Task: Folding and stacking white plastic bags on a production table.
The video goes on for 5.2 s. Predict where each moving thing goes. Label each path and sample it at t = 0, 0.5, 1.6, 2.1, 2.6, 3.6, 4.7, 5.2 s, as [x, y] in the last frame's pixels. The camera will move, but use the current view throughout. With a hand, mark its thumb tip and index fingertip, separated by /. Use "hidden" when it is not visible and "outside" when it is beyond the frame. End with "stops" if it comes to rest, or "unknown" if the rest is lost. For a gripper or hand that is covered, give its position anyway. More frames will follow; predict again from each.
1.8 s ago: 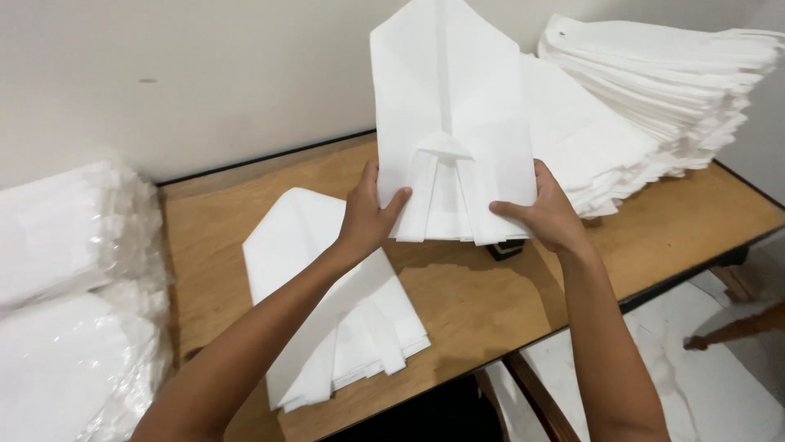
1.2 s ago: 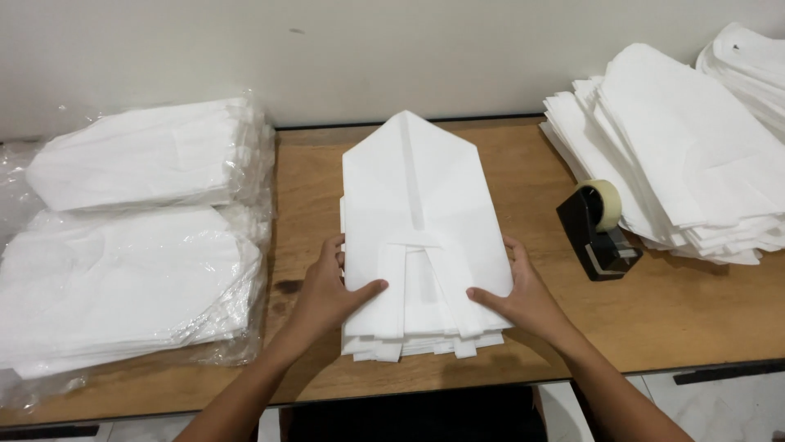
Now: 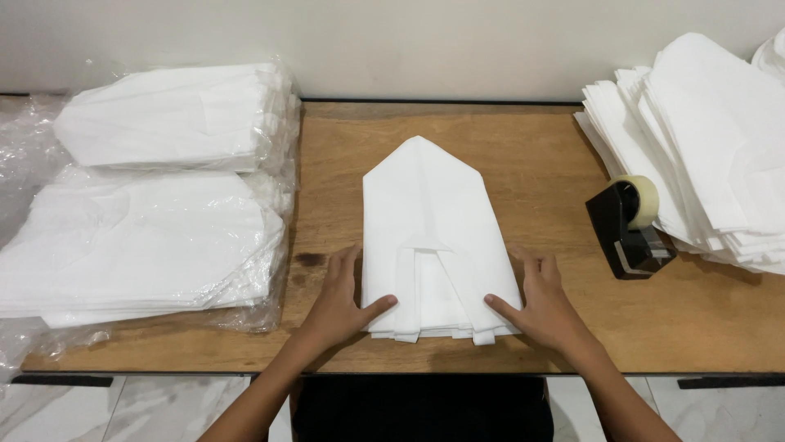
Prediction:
white folded bag: [429, 239] [431, 241] [400, 231] [400, 231] [400, 231] [400, 231] hidden hidden
white folded bag: [726, 133] [726, 133] [726, 133] [745, 150] [775, 140] [477, 211] [427, 247] [426, 245]
left hand: [397, 295]/[358, 243] [406, 355]/[388, 260] [744, 208]/[671, 199] [726, 213]/[687, 196] [770, 183]/[703, 179] [445, 243]/[428, 230] [366, 288]/[350, 258] [396, 356]/[369, 262]
right hand: [485, 299]/[514, 248] [476, 356]/[491, 269] [778, 194]/outside outside outside [536, 278]/[542, 237] [486, 294]/[501, 248] [472, 358]/[477, 279]

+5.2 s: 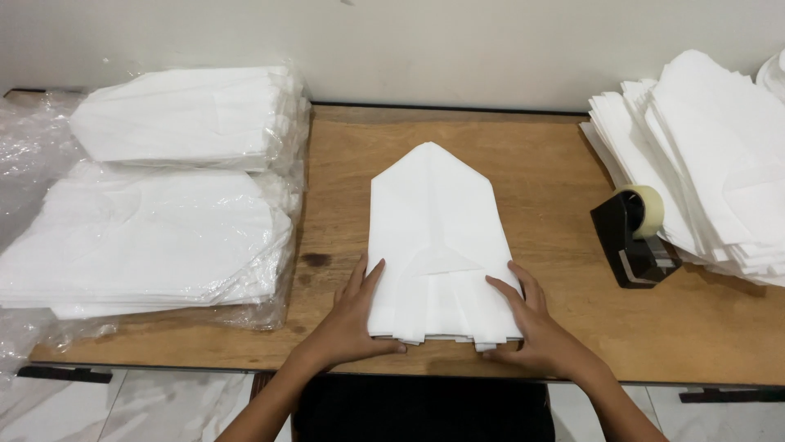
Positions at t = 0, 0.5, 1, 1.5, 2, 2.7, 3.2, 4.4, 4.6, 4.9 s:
white folded bag: [730, 147] [730, 147] [730, 147] [730, 147] [745, 153] [764, 170] [686, 164] [438, 247] stops
left hand: [408, 353]/[382, 260] [411, 348]/[390, 267] [419, 308]/[390, 267] outside/[720, 237] [761, 231]/[695, 191] [719, 204]/[697, 150] [628, 169]/[604, 152] [374, 224]/[367, 220] [371, 221]/[371, 219] [376, 235]/[370, 216]
right hand: [482, 357]/[488, 279] [482, 354]/[485, 284] [496, 351]/[502, 275] [761, 227]/outside outside outside [748, 211]/[769, 161] [484, 257]/[497, 216] [480, 260]/[496, 222] [483, 258]/[501, 228]

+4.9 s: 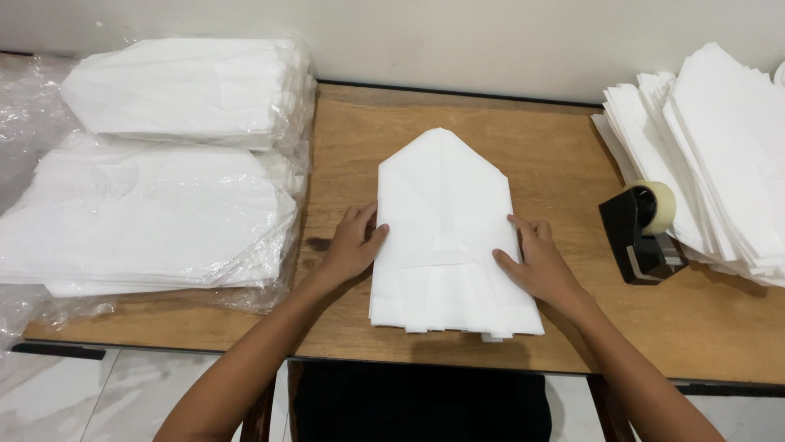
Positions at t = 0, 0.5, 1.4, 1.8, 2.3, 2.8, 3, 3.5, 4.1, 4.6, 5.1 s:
white folded bag: [738, 145] [738, 145] [738, 145] [738, 145] [738, 145] [751, 155] [760, 157] [778, 208] [583, 125] [451, 223] [445, 224]
left hand: [387, 223]/[379, 203] [390, 219]/[371, 197] [427, 258]/[436, 238] [430, 252]/[432, 230] [752, 252]/outside outside outside [783, 175]/[679, 169] [535, 144]/[492, 83] [404, 232]/[378, 192] [404, 240]/[371, 210]
right hand: [495, 250]/[513, 220] [511, 243]/[524, 209] [489, 256]/[476, 231] [520, 259]/[514, 223] outside outside outside outside [642, 191]/[729, 107] [481, 255]/[523, 184] [489, 258]/[518, 224]

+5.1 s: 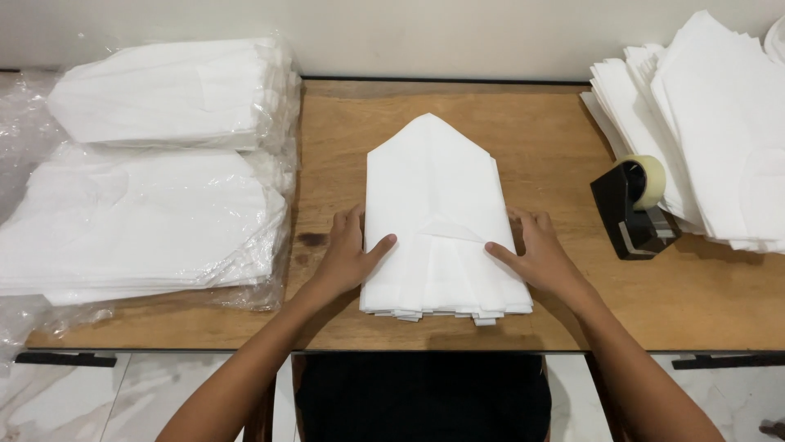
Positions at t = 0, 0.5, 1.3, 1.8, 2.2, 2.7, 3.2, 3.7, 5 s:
white folded bag: [438, 215] [437, 219] [455, 217] [455, 217] [455, 217] [455, 217] [455, 217] hidden hidden
white folded bag: [730, 125] [730, 125] [730, 125] [730, 125] [750, 143] outside [706, 41] [455, 175] [443, 215]
left hand: [396, 233]/[362, 206] [408, 249]/[368, 205] [501, 246]/[506, 193] [752, 255]/outside [756, 259]/[759, 247] outside/[740, 109] [625, 83]/[595, 36] [384, 185]/[382, 197] [386, 197]/[351, 183]
right hand: [483, 246]/[511, 210] [477, 263]/[491, 207] [649, 179]/[662, 156] outside outside outside [773, 120]/[781, 79] [509, 251]/[530, 198] [500, 228]/[525, 196]

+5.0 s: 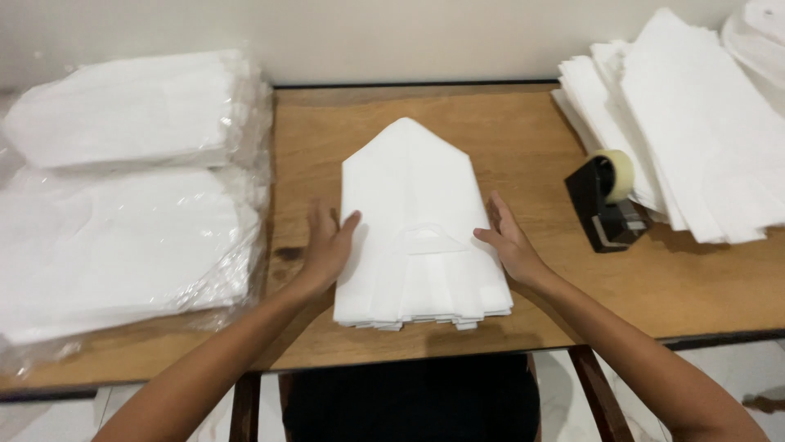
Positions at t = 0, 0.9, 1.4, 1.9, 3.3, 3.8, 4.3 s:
white folded bag: [415, 221] [434, 230] [434, 230] [434, 230] hidden hidden hidden
white folded bag: [702, 125] [717, 143] [760, 153] [694, 101] [408, 222] [423, 217] [423, 217]
left hand: [356, 207]/[322, 195] [716, 228]/[660, 222] [783, 205]/[672, 179] [614, 167]/[601, 91] [355, 233]/[330, 208] [378, 229]/[338, 185] [724, 231]/[669, 241]
right hand: [473, 230]/[497, 196] outside outside outside/[767, 134] [467, 223]/[491, 186] [511, 214]/[541, 171] outside

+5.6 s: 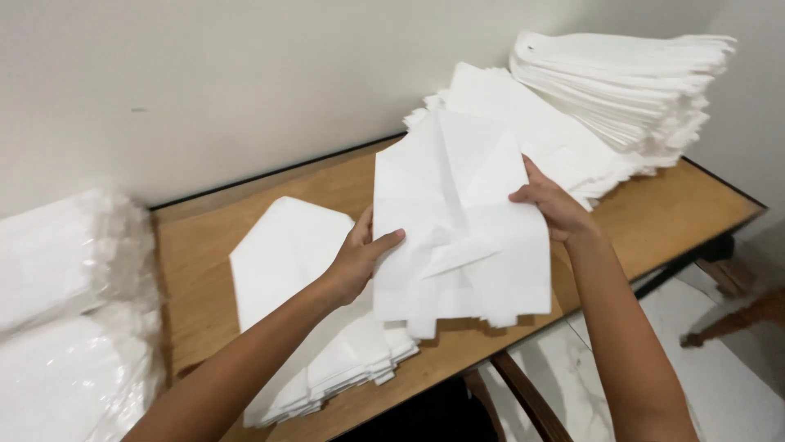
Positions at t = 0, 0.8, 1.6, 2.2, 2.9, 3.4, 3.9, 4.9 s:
white folded bag: [459, 221] [310, 293] [309, 294] [308, 287] [308, 287] [308, 287] [308, 287] hidden
white folded bag: [546, 129] [546, 129] [546, 129] [546, 129] [516, 136] [532, 133] [464, 74] [309, 293]
left hand: [407, 229]/[386, 202] [231, 292]/[226, 289] [258, 289]/[228, 268] [486, 199]/[462, 177] [524, 165]/[484, 145] [513, 146]/[486, 119] [438, 109]/[425, 65] [236, 322]/[218, 294]
right hand: [513, 196]/[509, 153] [342, 251]/[341, 220] [343, 273]/[354, 235] [480, 177]/[498, 148] [571, 162]/[608, 152] [585, 143]/[602, 148] [526, 124]/[538, 101] [339, 355]/[352, 254]

